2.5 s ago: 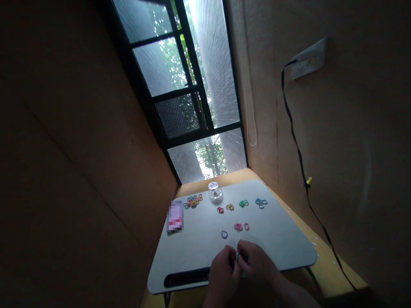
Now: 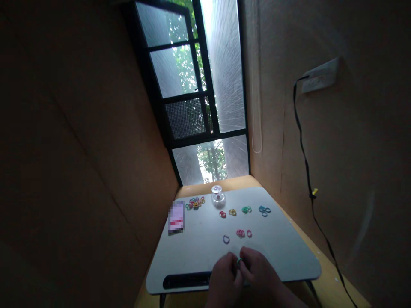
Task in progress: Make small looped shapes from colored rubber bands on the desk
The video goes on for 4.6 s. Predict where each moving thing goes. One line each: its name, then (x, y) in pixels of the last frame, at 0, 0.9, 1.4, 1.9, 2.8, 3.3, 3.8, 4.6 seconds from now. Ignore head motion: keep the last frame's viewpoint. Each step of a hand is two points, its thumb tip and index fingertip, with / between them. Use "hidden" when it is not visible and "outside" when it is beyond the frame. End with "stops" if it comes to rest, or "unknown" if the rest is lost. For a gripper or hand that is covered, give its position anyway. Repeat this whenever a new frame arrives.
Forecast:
left hand: (237, 269)/(237, 271) (239, 266)/(238, 270) (238, 267)/(238, 271) (238, 268)/(238, 272) (242, 268)/(239, 273) (240, 261)/(238, 266) (235, 259)/(238, 262) (236, 258)/(237, 260)

